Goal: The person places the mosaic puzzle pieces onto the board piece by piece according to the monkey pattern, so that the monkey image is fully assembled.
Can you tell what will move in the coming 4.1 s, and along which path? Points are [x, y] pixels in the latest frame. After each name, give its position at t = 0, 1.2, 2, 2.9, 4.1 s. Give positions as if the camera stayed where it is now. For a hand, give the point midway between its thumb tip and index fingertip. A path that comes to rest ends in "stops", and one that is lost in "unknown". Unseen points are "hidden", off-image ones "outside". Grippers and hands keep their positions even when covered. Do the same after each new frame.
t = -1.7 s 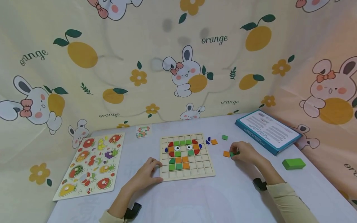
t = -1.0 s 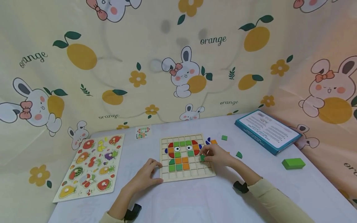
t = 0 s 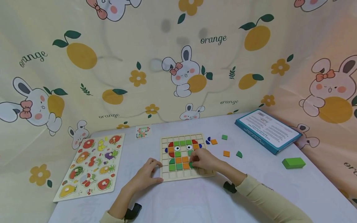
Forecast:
green square tile: [225, 138] hidden [225, 137] [180, 170] [179, 174]
right hand: [194, 164] [213, 141] [227, 137] [184, 170] [184, 172]

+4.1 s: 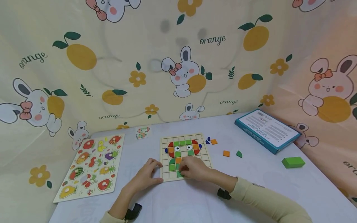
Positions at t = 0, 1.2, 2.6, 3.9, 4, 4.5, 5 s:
orange square tile: [226, 153] [221, 154] [188, 172] stops
orange square tile: [214, 141] [214, 141] [214, 141] [212, 143] [206, 143] [172, 174] [172, 176]
right hand: [184, 172] [221, 153] [190, 167] [212, 143] [206, 144] [173, 172] [173, 174]

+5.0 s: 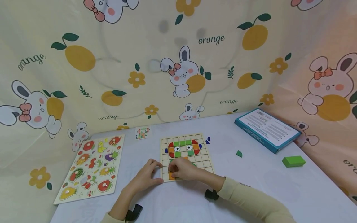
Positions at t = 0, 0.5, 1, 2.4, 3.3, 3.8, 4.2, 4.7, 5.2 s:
green quarter-circle tile: [239, 154] [239, 154] [239, 154] [217, 150] [168, 173] [167, 171] [165, 174] stops
right hand: [173, 174] [173, 174] [181, 163] [218, 150] [170, 172] [170, 169] [169, 171] [168, 173] [169, 175]

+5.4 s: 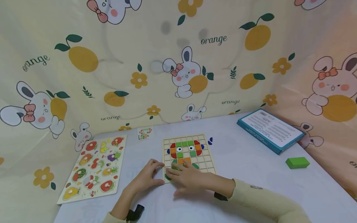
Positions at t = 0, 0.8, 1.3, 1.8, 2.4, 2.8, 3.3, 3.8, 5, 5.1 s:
blue semicircle tile: [210, 143] [210, 144] [211, 144] [219, 153] [222, 154] [224, 155] [221, 156] [181, 161] [168, 170] [168, 170]
right hand: [172, 183] [203, 149] [213, 144] [216, 146] [223, 155] [227, 156] [223, 155] [185, 161] [172, 174] [173, 176]

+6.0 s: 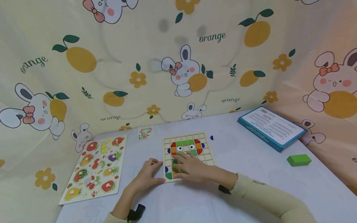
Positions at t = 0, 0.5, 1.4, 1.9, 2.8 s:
blue semicircle tile: [211, 138] [212, 136] [198, 133] [180, 153] [170, 163]
right hand: [178, 170] [213, 136] [201, 133] [182, 151] [173, 160]

